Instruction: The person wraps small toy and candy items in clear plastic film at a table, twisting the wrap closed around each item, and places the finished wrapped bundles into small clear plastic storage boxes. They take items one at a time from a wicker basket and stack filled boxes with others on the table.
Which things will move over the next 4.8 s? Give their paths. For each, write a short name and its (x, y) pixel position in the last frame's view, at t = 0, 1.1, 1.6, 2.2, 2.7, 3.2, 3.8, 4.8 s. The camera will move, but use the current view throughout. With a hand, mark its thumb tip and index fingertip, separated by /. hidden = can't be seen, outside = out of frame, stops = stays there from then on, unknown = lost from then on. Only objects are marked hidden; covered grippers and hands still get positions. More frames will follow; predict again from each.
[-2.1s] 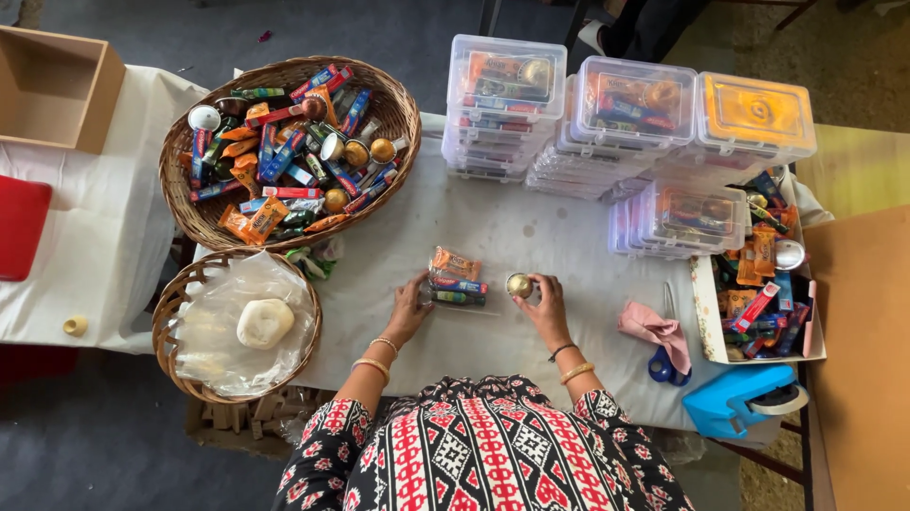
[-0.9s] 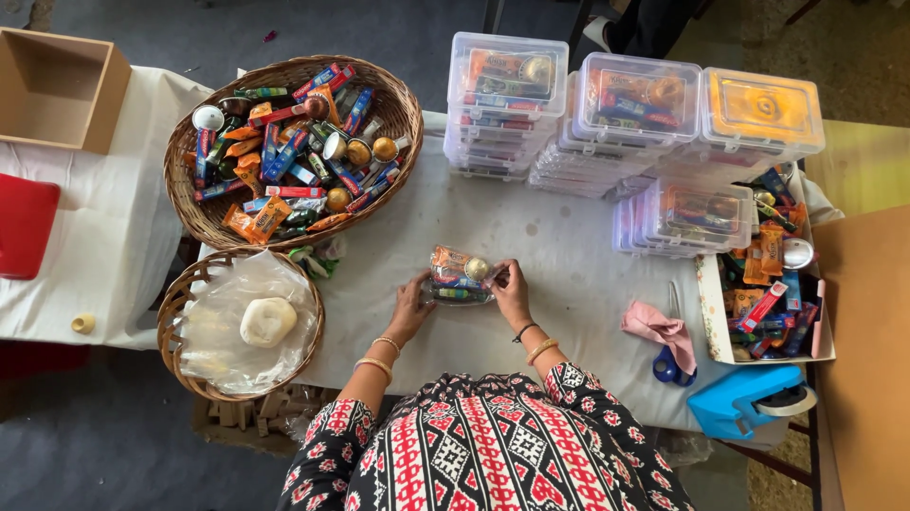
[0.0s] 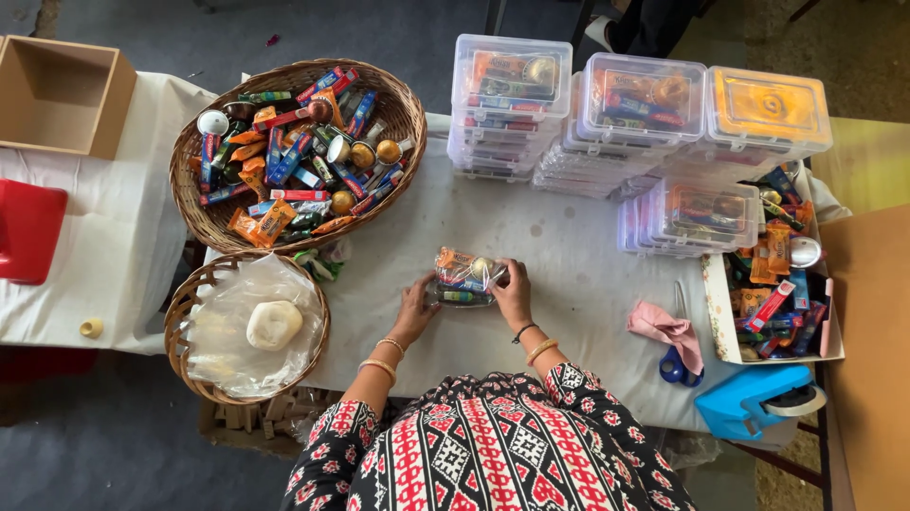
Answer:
clear plastic box with hinged lid: hidden hidden hidden outside outside outside outside (518, 321)
left hand: (441, 308)/(435, 273) (441, 309)/(436, 272) (445, 305)/(442, 269) (439, 320)/(430, 286) (462, 322)/(463, 293) (497, 322)/(504, 295) (527, 316)/(525, 308) (489, 311)/(497, 300)
right hand: (488, 280)/(497, 260) (504, 276)/(525, 260) (549, 351)/(555, 349) (577, 379)/(583, 380) (775, 370)/(770, 368) outside outside (655, 327)/(659, 317)

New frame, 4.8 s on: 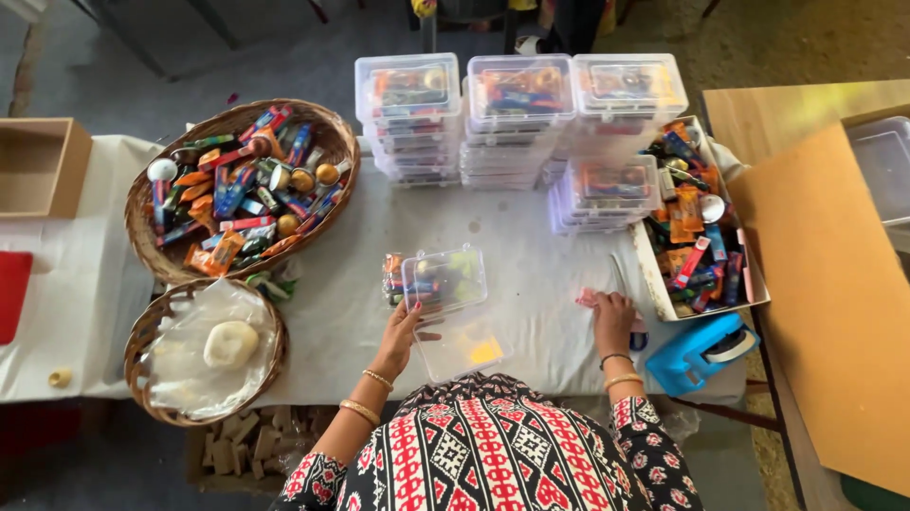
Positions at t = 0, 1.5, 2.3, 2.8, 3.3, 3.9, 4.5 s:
clear plastic box with hinged lid: (452, 312) (443, 283) (442, 267) (435, 263) (426, 285) (459, 276) (452, 272)
pink cloth: (590, 299) (453, 295) (472, 293) (426, 316) (454, 317) (529, 273) (475, 285)
left hand: (419, 305)/(428, 295) (410, 279)/(421, 263) (402, 264)/(416, 255) (389, 260)/(402, 255) (398, 273)/(406, 253) (416, 282)/(421, 279) (431, 287)/(434, 278)
right hand: (591, 303)/(594, 293) (465, 295)/(462, 287) (484, 298)/(482, 288) (420, 337)/(422, 308) (443, 317)/(447, 320) (525, 263)/(522, 272) (473, 301)/(466, 289)

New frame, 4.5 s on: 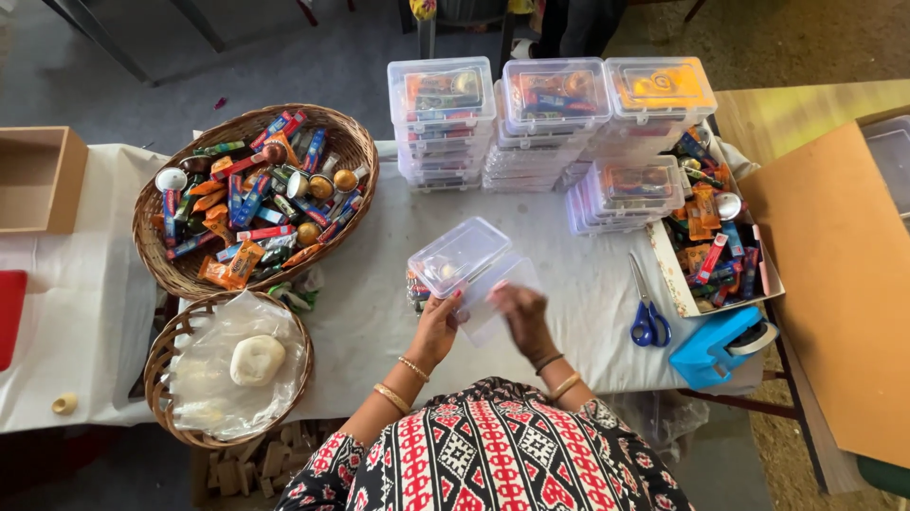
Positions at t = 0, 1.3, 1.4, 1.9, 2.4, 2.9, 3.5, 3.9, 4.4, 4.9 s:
clear plastic box with hinged lid: (473, 278) (491, 298) (487, 290) (480, 275) (509, 270) (517, 268) (513, 260) (515, 259) (515, 257) (526, 258)
pink cloth: (499, 291) (532, 267) (510, 290) (560, 297) (589, 296) stops
left hand: (455, 295)/(457, 285) (475, 323)/(480, 297) (472, 315)/(475, 288) (466, 295)/(462, 269) (533, 303)/(531, 278) (463, 339)/(463, 333) (420, 334)/(413, 325) (447, 318)/(454, 299) (414, 301)/(403, 286) (410, 310)/(399, 306)
right hand: (500, 308)/(493, 296) (534, 278)/(533, 258) (517, 306)/(506, 291) (571, 303)/(565, 289) (523, 304)/(538, 269) (552, 270)/(544, 260) (533, 271)/(545, 246) (520, 292)/(517, 278) (477, 275)/(479, 267) (459, 276)/(459, 256)

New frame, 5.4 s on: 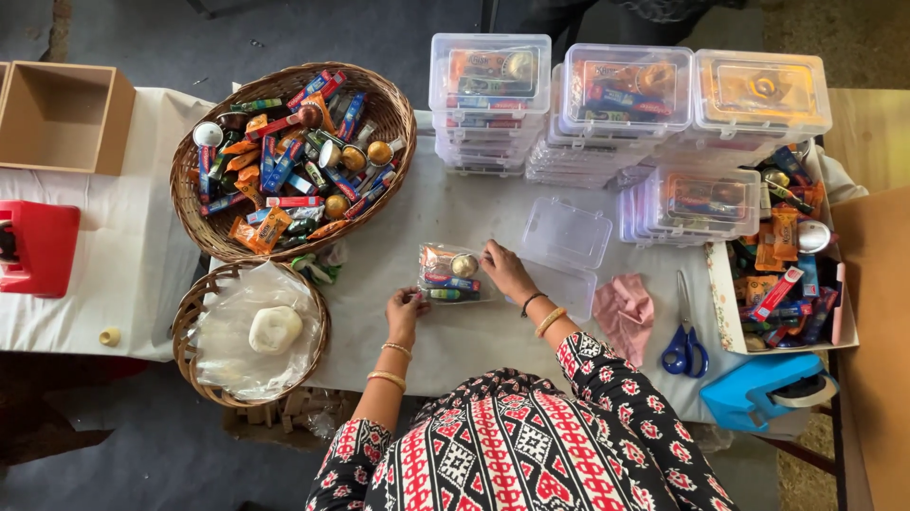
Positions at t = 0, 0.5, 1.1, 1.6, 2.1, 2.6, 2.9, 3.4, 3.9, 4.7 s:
gold foil-wrapped round chocolate: (464, 265) (505, 234) (572, 269) (577, 273) (576, 271) (575, 271) (573, 272) (575, 265) (579, 268) (587, 269)
clear plastic pouch of candies: (451, 275) (483, 244) (550, 279) (552, 282) (555, 283) (549, 285) (555, 284) stops
left hand: (419, 293)/(419, 288) (445, 261)/(446, 257) (513, 290)/(513, 283) (527, 308)/(537, 275) (525, 287)/(548, 265) (524, 288)/(544, 261) (524, 290)/(542, 260) (526, 287)/(545, 259) (524, 289)/(558, 259) (528, 292)/(554, 268)
right hand: (482, 259)/(488, 255) (523, 234)/(525, 231) (589, 270)/(597, 261) (591, 279)/(590, 266) (578, 285)/(576, 260) (553, 283)/(558, 264) (564, 290)/(597, 260) (573, 284)/(585, 254) (576, 284)/(593, 260) (582, 289)/(589, 262)

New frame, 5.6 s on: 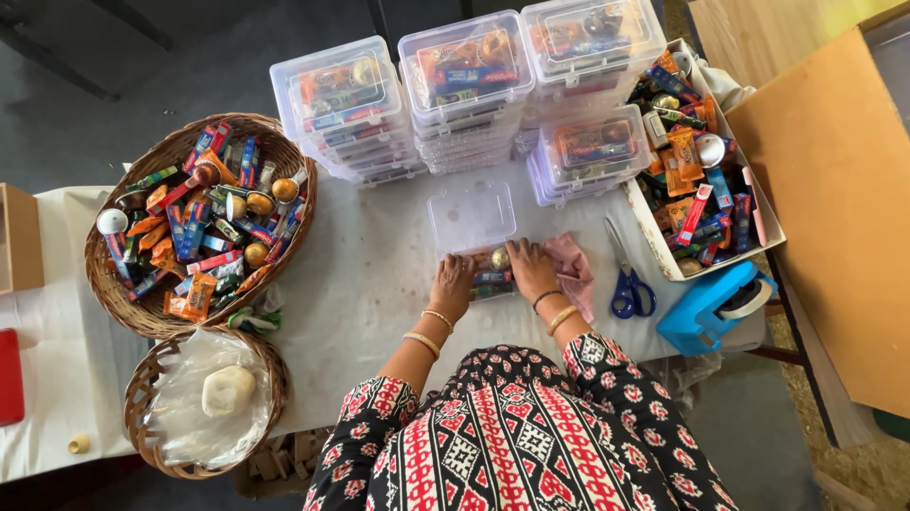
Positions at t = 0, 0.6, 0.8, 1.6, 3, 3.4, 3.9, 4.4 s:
gold foil-wrapped round chocolate: (500, 258) (500, 257) (497, 256) (500, 256) (501, 258) (501, 258) (507, 260) (585, 188)
clear plastic pouch of candies: (491, 274) (487, 273) (487, 271) (481, 272) (483, 271) (483, 271) (487, 272) (557, 204)
clear plastic box with hinged lid: (478, 251) (478, 251) (478, 251) (477, 249) (483, 271) (483, 271) (487, 273) (558, 204)
left hand: (472, 296)/(471, 259) (468, 295)/(469, 259) (468, 296)/(468, 258) (456, 255)/(440, 227) (464, 308)/(468, 280) (453, 294)/(441, 270) (458, 298)/(448, 277) (508, 233)/(503, 208)
right hand: (517, 259)/(511, 245) (517, 276)/(507, 241) (516, 271)/(503, 244) (518, 266)/(506, 246) (512, 300)/(515, 266) (510, 299)/(514, 266) (521, 301)/(524, 269) (557, 295)/(564, 281)

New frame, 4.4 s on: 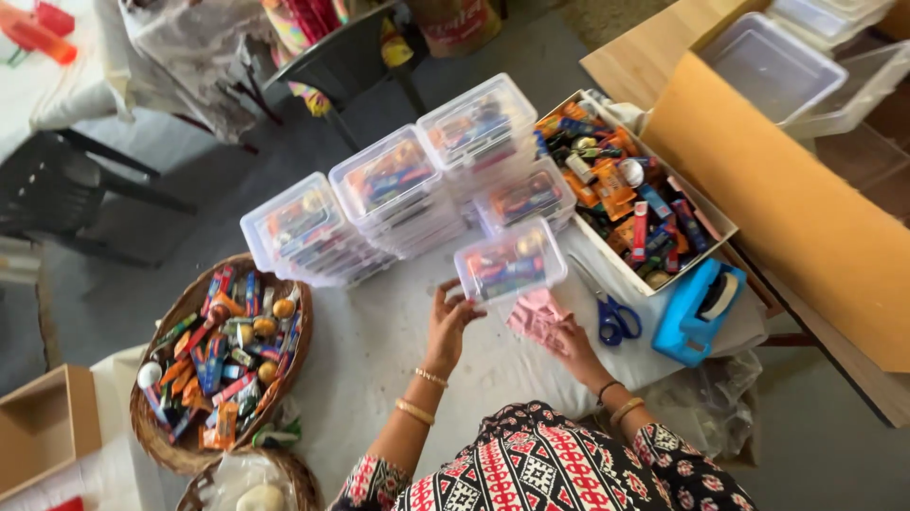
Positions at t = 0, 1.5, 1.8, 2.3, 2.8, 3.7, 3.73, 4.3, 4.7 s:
gold foil-wrapped round chocolate: (529, 244) (546, 177) stops
clear plastic pouch of candies: (509, 264) (537, 197) stops
clear plastic box with hinged lid: (509, 264) (537, 197) stops
pink cloth: (539, 318) (533, 316) (514, 365) (521, 363) (524, 368) (440, 394) (427, 392) (383, 425) (400, 402)
orange candy packet: (225, 423) (225, 423) (225, 423) (225, 423) (226, 415) (347, 424) (355, 419) hidden hidden
left hand: (468, 302)/(461, 280) (439, 463)/(431, 428) (420, 476)/(412, 440) (364, 444)/(361, 433) (235, 417)/(209, 415) (328, 419)/(351, 409) (335, 413)/(359, 403) (374, 396)/(406, 385) (407, 410)/(421, 407)
right hand: (546, 346)/(549, 330) (539, 330)/(537, 311) (514, 378)/(522, 366) (524, 390)/(529, 360) (525, 397)/(533, 367) (445, 396)/(442, 385) (435, 399)/(432, 387) (388, 424)/(373, 407) (395, 394)/(408, 394)

